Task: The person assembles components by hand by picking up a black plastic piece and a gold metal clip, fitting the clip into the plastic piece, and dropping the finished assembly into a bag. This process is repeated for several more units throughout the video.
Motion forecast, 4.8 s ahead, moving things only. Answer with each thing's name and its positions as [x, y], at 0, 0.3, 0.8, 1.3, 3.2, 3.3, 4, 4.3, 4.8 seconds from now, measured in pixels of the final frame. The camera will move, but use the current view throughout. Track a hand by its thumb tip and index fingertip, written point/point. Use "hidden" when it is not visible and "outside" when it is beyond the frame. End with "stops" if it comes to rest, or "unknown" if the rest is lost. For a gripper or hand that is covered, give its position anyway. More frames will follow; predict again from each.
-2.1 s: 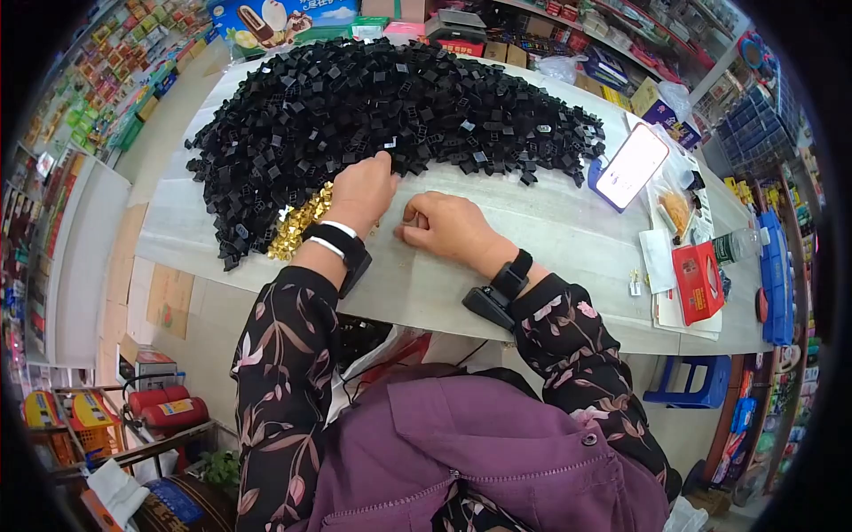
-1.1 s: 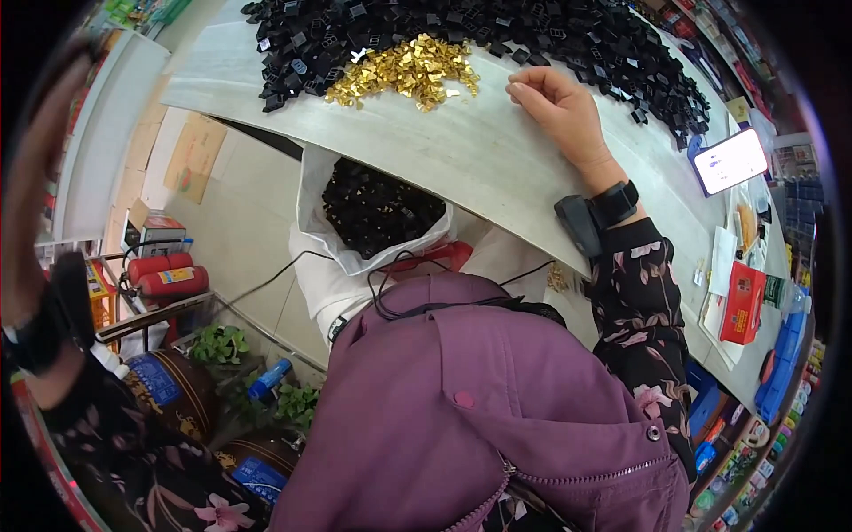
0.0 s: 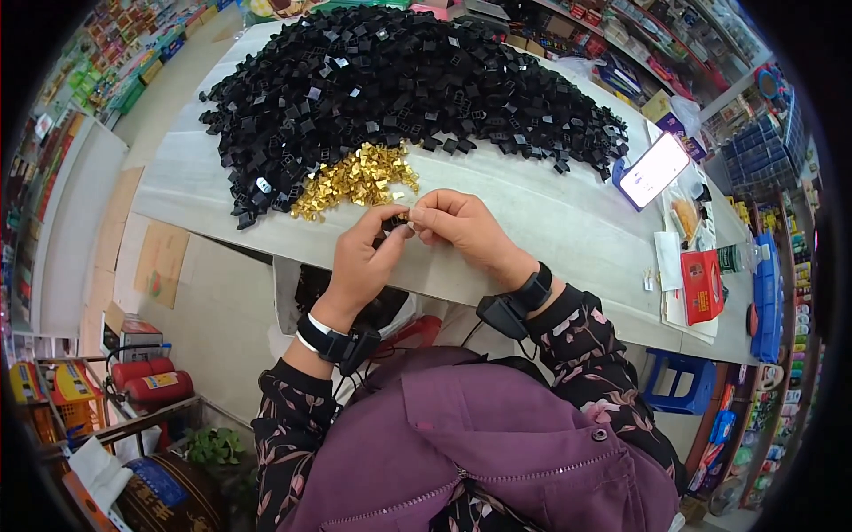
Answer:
black plastic piece: [394, 222] [396, 224] [407, 219] [406, 216] [388, 203] [389, 206] [394, 217] [399, 220] [402, 218]
gold metal clip: hidden hidden hidden hidden [423, 187] [422, 191] [411, 211] [408, 210] [415, 214]
left hand: [406, 233]/[408, 215] [400, 236]/[404, 216] [410, 232]/[415, 213] [410, 227]/[414, 210] [394, 209]/[396, 195] [395, 210]/[397, 195] [412, 219]/[406, 207] [410, 224]/[411, 209] [409, 226]/[411, 208]
right hand: [418, 214]/[413, 219] [412, 216]/[413, 224] [419, 215]/[424, 224] [422, 208]/[426, 216] [432, 195]/[432, 192] [430, 199]/[430, 196] [420, 204]/[419, 214] [420, 200]/[415, 203] [424, 209]/[423, 218]

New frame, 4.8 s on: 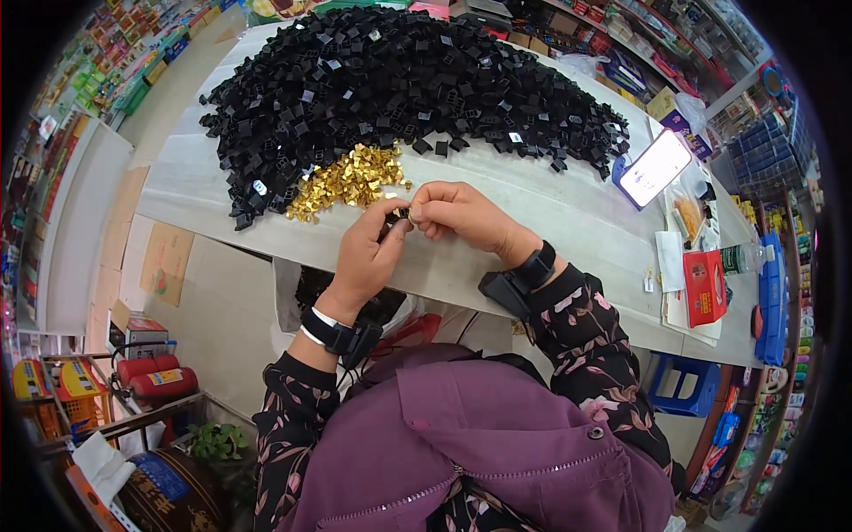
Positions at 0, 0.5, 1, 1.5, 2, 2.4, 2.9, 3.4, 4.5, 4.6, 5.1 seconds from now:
black plastic piece: [422, 146] [422, 146] [422, 146] [425, 144] [388, 204] [403, 209] [401, 213] [395, 208] stops
left hand: [402, 226]/[405, 207] [404, 230]/[407, 210] [388, 148]/[390, 152] [413, 151]/[420, 135] [396, 206]/[399, 195] [404, 215]/[406, 200] [403, 222]/[408, 204] [398, 217]/[403, 199] [395, 208]/[393, 188] [396, 209]/[395, 191] [401, 212]/[400, 195]
right hand: [416, 209]/[415, 218] [414, 217]/[417, 223] [412, 195]/[414, 183] [426, 200]/[425, 192] [418, 198]/[412, 197] [421, 202]/[410, 196] [416, 209]/[422, 214] [411, 202]/[411, 211] [423, 190]/[425, 184] stops

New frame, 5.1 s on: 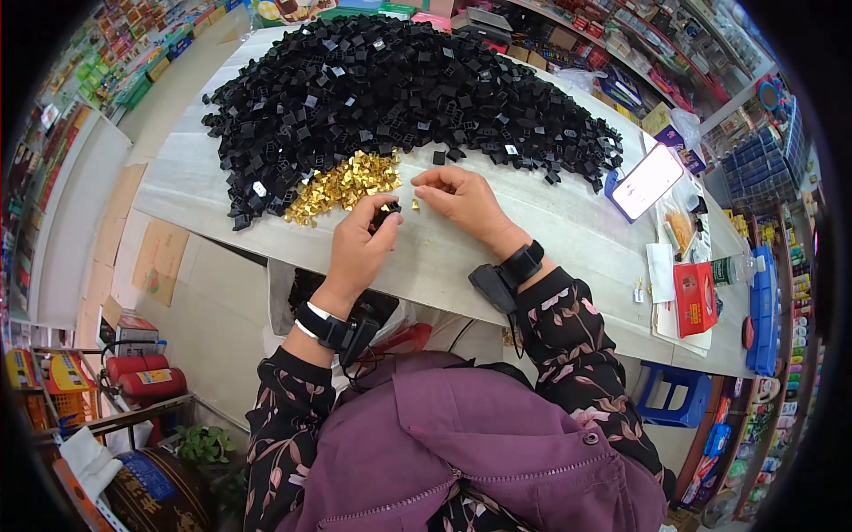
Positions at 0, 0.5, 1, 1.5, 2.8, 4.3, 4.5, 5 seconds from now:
black plastic piece: [439, 157] [439, 157] [439, 157] [439, 157] [393, 179] [388, 223] [371, 204] [370, 210]
gold metal clip: [415, 205] [405, 210] [399, 217] [400, 216] hidden hidden hidden hidden
gold metal clip: hidden hidden hidden hidden [424, 181] [395, 216] [378, 198] [380, 208]
left hand: [398, 218]/[397, 202] [401, 223]/[405, 206] [398, 228]/[405, 210] [399, 227]/[405, 209] [399, 185]/[398, 173] [397, 227]/[401, 209] [381, 210]/[382, 194] [387, 211]/[384, 201]
right hand: [421, 193]/[420, 188] [412, 205]/[407, 204] [407, 214]/[413, 223] [410, 211]/[410, 220] [430, 189]/[425, 189] [401, 211]/[408, 219] [398, 192]/[402, 196] [409, 187]/[412, 186]

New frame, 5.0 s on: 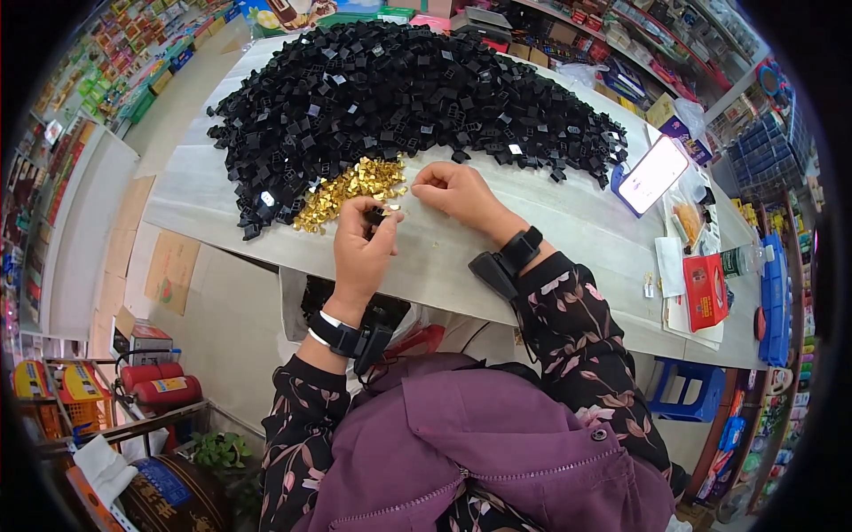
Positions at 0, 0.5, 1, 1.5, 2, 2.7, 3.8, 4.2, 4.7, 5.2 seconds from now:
black plastic piece: [377, 215] [397, 223] [396, 222] [397, 227] [400, 223] [345, 229] hidden hidden hidden hidden
gold metal clip: [387, 213] [407, 224] hidden hidden hidden hidden hidden hidden hidden hidden
gold metal clip: [411, 188] [406, 207] [403, 217] [401, 223] [405, 219] hidden hidden hidden hidden hidden
left hand: [394, 215]/[391, 206] [413, 229]/[404, 203] [402, 230]/[403, 212] [403, 232]/[406, 213] [404, 231]/[408, 211] [343, 233]/[356, 215] [358, 305]/[360, 292] [310, 203]/[305, 199] [311, 205]/[307, 197] [368, 211]/[363, 198]
right hand: [415, 191]/[419, 190] [412, 207]/[411, 212] [411, 208]/[414, 216] [408, 215]/[417, 222] [413, 211]/[418, 220] [407, 194]/[407, 198] [420, 198]/[423, 192] [420, 195]/[425, 194] [420, 191]/[426, 191] [413, 201]/[416, 205]

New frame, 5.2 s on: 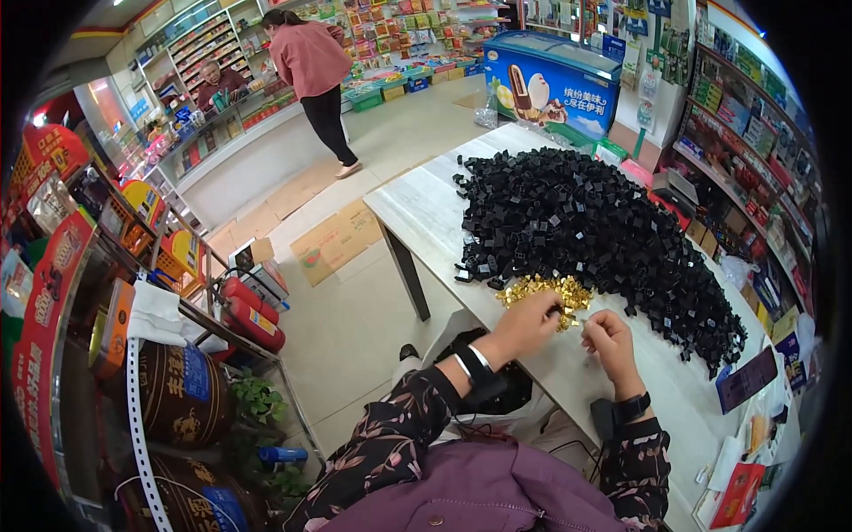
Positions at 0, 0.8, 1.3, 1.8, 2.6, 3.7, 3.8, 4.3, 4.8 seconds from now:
black plastic piece: [555, 311] [572, 330] [567, 326] [560, 313] [561, 322] [563, 330] stops
left hand: [553, 315]/[554, 303] [569, 338]/[577, 325] [567, 333]/[573, 319] [568, 320]/[565, 311] [567, 328]/[569, 317] [562, 336]/[571, 325] stops

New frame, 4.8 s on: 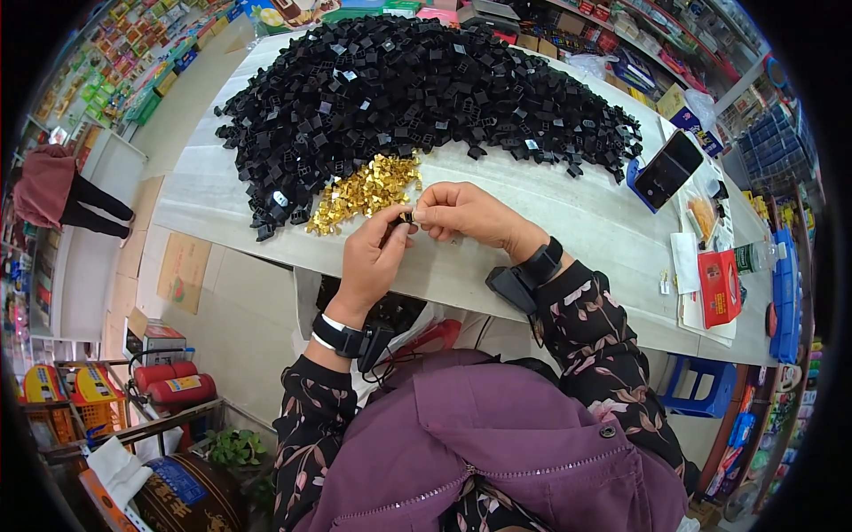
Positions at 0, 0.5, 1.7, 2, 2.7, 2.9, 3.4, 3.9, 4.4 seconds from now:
black plastic piece: [402, 221] [387, 211] hidden hidden hidden hidden hidden hidden hidden
black plastic piece: hidden hidden [345, 153] [397, 197] [403, 211] [404, 211] [398, 213] [422, 212] [369, 209]
gold metal clip: hidden hidden [415, 191] [409, 192] [417, 202] [416, 203] [407, 207] [391, 207] [375, 208]
left hand: [404, 228]/[409, 208] [379, 210]/[393, 205] [360, 157]/[350, 149] [410, 198]/[400, 187] [408, 217]/[404, 203] [410, 219]/[407, 199] [409, 224]/[409, 203] [423, 224]/[423, 202] [390, 205]/[387, 196]
right hand: [419, 214]/[421, 219] [426, 196]/[427, 199] [424, 198]/[424, 193] [420, 192]/[417, 184] [422, 201]/[422, 204] [424, 199]/[424, 203] [415, 203]/[419, 212] [432, 205]/[437, 213] [450, 175]/[451, 177]

